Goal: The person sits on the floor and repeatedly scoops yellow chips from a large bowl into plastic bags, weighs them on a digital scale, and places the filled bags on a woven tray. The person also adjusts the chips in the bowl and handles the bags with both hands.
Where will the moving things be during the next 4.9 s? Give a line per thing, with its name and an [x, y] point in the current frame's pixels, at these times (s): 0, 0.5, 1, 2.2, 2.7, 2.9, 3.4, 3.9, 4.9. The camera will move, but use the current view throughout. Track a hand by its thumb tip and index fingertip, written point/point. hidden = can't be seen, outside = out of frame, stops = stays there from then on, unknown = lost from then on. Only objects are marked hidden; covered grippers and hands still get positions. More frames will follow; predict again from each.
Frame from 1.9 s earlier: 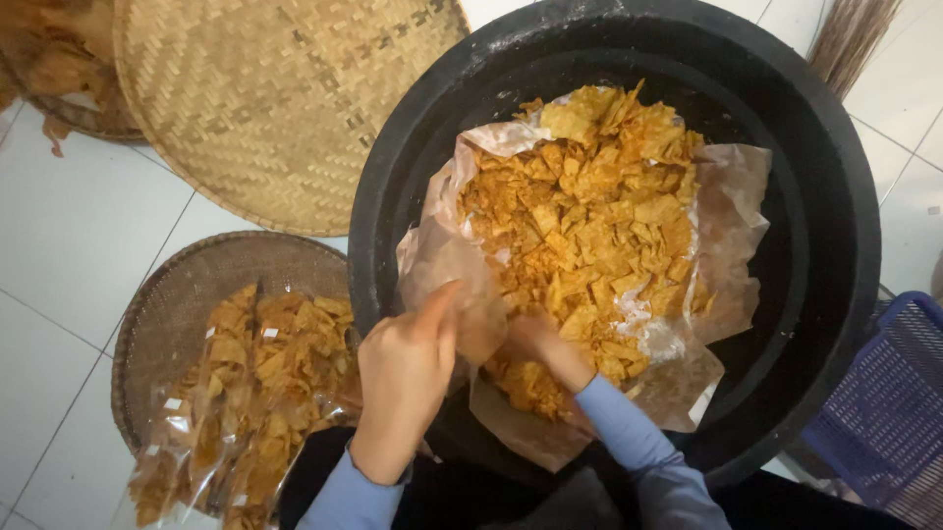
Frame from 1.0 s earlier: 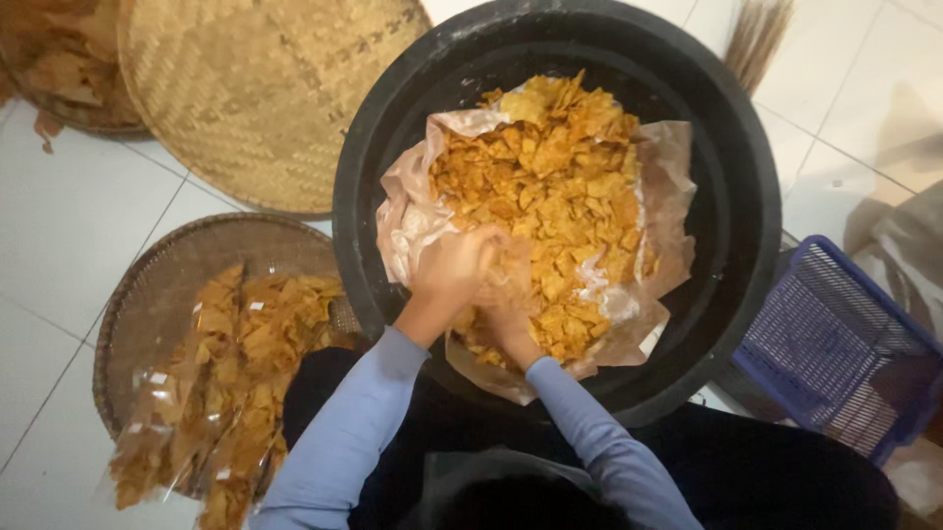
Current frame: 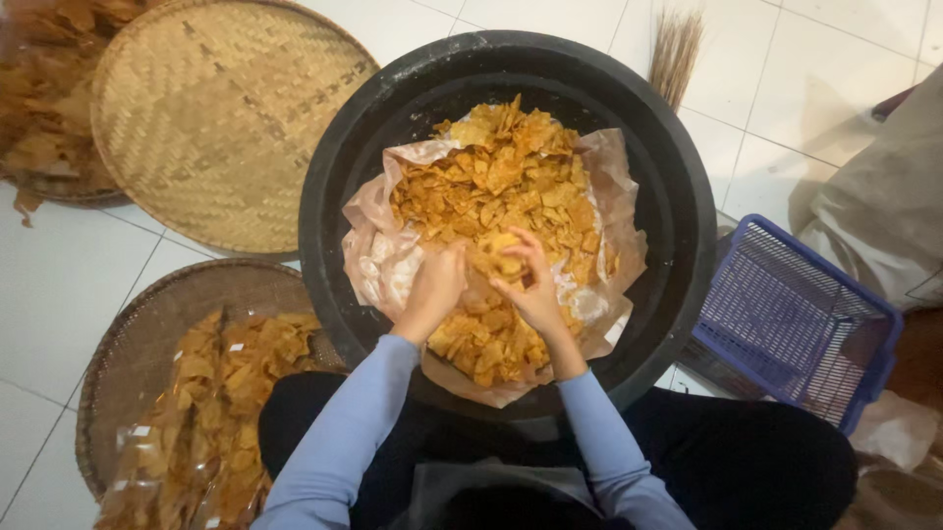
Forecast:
clear plastic bag of chips: [483, 280] [479, 286] [463, 296] [453, 276] [501, 298] [500, 299] [495, 299] [482, 305] [517, 304]
left hand: [464, 254]/[468, 248] [455, 268]/[462, 248] [460, 283]/[460, 285] [430, 272]/[431, 280] [485, 287]/[489, 283] [482, 284]/[488, 279] [477, 286]/[483, 283] [473, 279]/[477, 278] [499, 289]/[501, 284]
right hand: [490, 277]/[502, 247] [517, 245]/[533, 219] [485, 330]/[474, 299] [520, 272]/[531, 238] [510, 267]/[521, 234] [512, 277]/[515, 245] [553, 243]/[557, 231] [469, 359]/[465, 307] [564, 291]/[565, 264]

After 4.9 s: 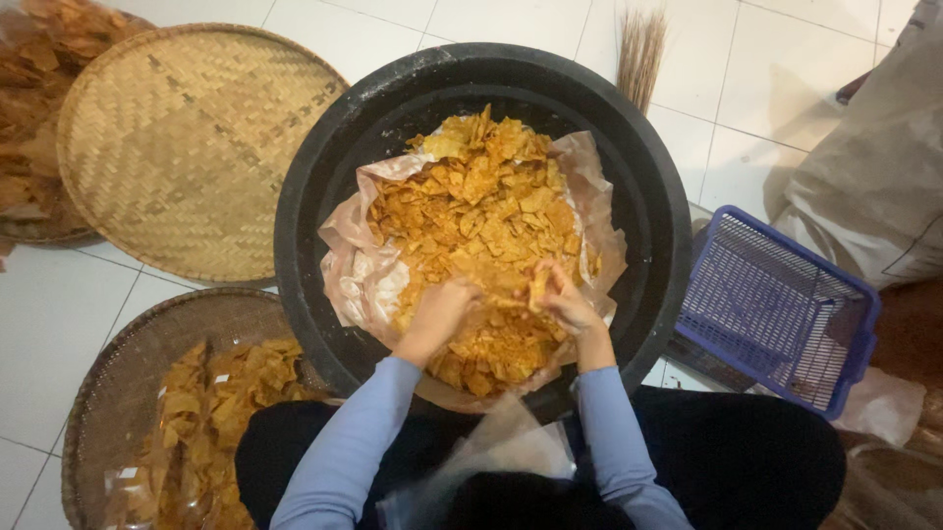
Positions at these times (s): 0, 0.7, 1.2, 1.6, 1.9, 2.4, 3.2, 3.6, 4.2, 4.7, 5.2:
clear plastic bag of chips: [494, 317] [488, 305] [438, 310] [437, 316] [447, 318] [485, 313] [483, 311] [478, 314] [477, 324] [488, 339] [501, 357]
left hand: [475, 304]/[476, 299] [469, 303]/[472, 299] [436, 289]/[432, 280] [432, 293]/[435, 289] [435, 293]/[439, 292] [465, 295]/[472, 291] [447, 295]/[452, 294] [465, 292]/[468, 286] [468, 300]/[471, 292] [474, 320]/[476, 315] [478, 335]/[477, 336]
right hand: [540, 299]/[538, 272] [524, 258]/[522, 251] [416, 341]/[424, 326] [422, 365]/[419, 351] [440, 360]/[428, 345] [539, 302]/[539, 262] [518, 286]/[518, 283] [476, 320]/[484, 302] [483, 347]/[484, 349] [512, 300]/[505, 292] [518, 312]/[523, 299]

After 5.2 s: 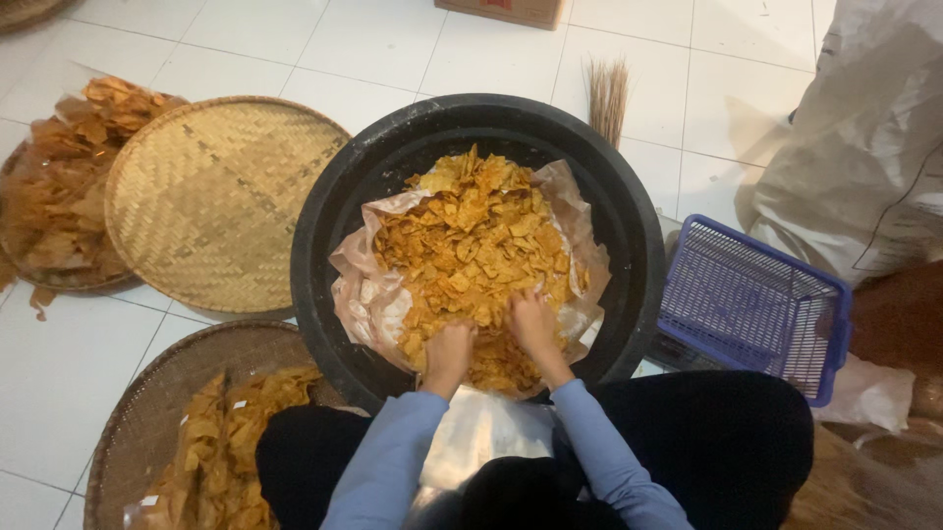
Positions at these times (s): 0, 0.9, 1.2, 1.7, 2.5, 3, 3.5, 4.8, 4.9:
clear plastic bag of chips: [494, 350] [469, 348] [480, 345] [478, 347] [532, 336] [778, 280] [772, 329] [770, 313] [767, 313]
left hand: [472, 331]/[471, 333] [447, 319]/[451, 310] [449, 321]/[450, 320] [458, 332]/[462, 331] [515, 354]/[499, 317] [562, 422]/[558, 412] [544, 426]/[542, 411] [517, 427]/[523, 414] [520, 428]/[525, 416]
right hand: [506, 309]/[510, 297] [486, 363]/[486, 361] [513, 320]/[508, 316] [485, 312]/[482, 305] [549, 292]/[553, 298] [848, 292]/[825, 288] [808, 349]/[794, 352] [802, 372]/[806, 380] [793, 364]/[799, 375]

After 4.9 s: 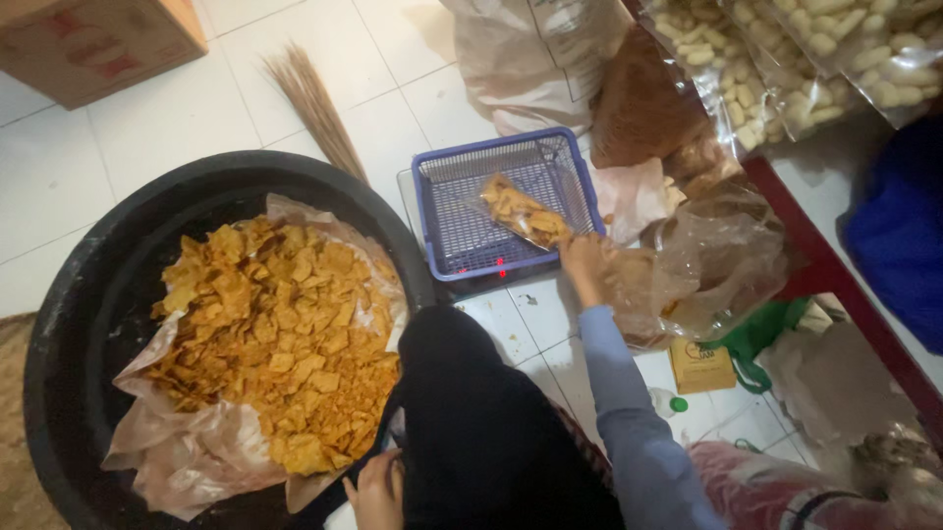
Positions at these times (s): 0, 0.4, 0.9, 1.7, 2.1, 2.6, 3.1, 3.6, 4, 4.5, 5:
clear plastic bag of chips: [522, 212] [519, 205] [350, 299] [314, 422] [235, 482] [181, 513] outside outside outside stops
left hand: [397, 465]/[395, 450] [397, 458]/[397, 445] [354, 449]/[337, 436] [279, 481]/[266, 485] outside outside outside outside outside outside outside
right hand: [563, 239]/[574, 242] [530, 191]/[532, 189] [332, 276]/[330, 265] [280, 421]/[260, 410] [315, 513]/[297, 496] outside/[296, 528] outside [314, 529]/[296, 523] [298, 516]/[277, 512] [296, 428]/[282, 421] [323, 396]/[306, 390]

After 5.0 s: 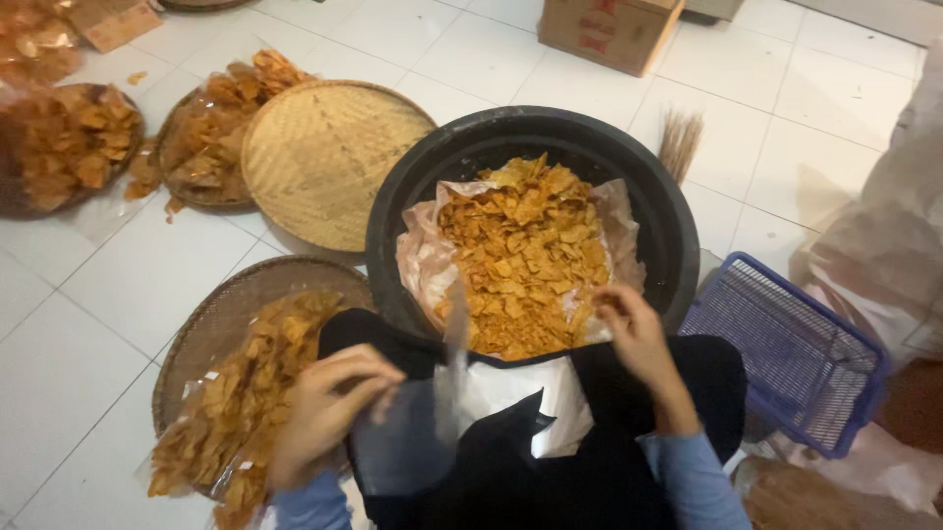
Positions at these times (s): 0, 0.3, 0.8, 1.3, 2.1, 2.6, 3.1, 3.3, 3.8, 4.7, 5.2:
empty clear plastic bag with white label: [420, 412] [515, 405] [516, 394] [521, 395] [521, 390] [521, 389] [521, 389] [520, 389] [522, 390] [534, 395] [545, 400]
left hand: [381, 387]/[394, 381] [471, 371]/[469, 365] [560, 398]/[559, 371] [584, 425]/[593, 379] [588, 410]/[593, 382] [591, 414]/[599, 386] [592, 410]/[599, 390] [590, 406]/[603, 388] [598, 405]/[598, 390] [572, 374]/[567, 345] [553, 372]/[554, 350]
right hand: [606, 310]/[600, 296] [662, 296]/[662, 288] [646, 302]/[645, 293] [646, 301]/[645, 294] [646, 303]/[646, 295] stops

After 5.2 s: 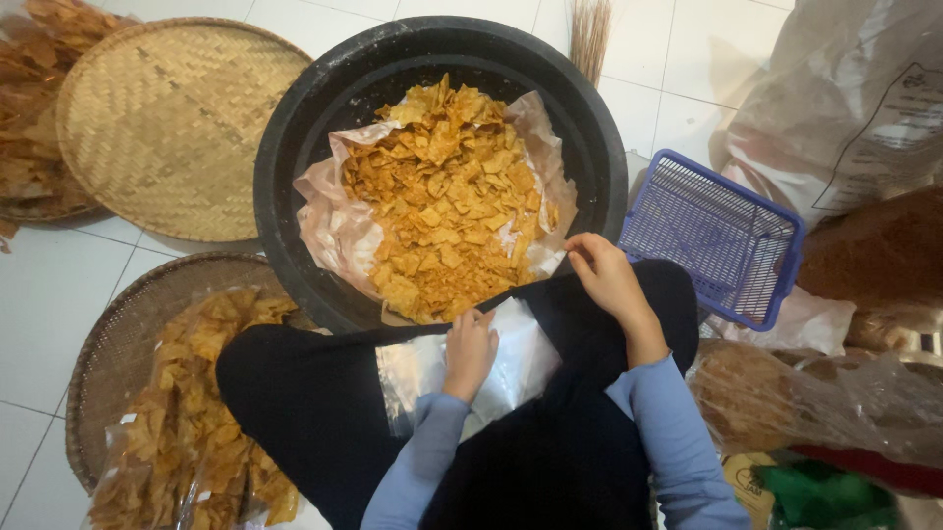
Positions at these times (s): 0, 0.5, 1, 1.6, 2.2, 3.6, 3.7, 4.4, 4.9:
empty clear plastic bag with white label: [494, 368] [489, 376] [490, 377] [494, 377] [554, 320] [546, 321] [546, 320] [542, 315] [484, 282]
left hand: [496, 335]/[493, 311] [501, 338]/[502, 339] [502, 349]/[498, 335] [508, 325]/[505, 320] [587, 330]/[591, 328] [569, 331]/[558, 333] [569, 331]/[559, 332] [559, 333]/[557, 316] [491, 293]/[498, 275]
right hand: [572, 256]/[570, 244] [572, 256]/[570, 246] [572, 256]/[570, 246] [591, 237]/[587, 231] [618, 224]/[608, 215] [553, 245]/[544, 241] [555, 244]/[546, 242] [556, 246]/[547, 244] [497, 336]/[498, 338]

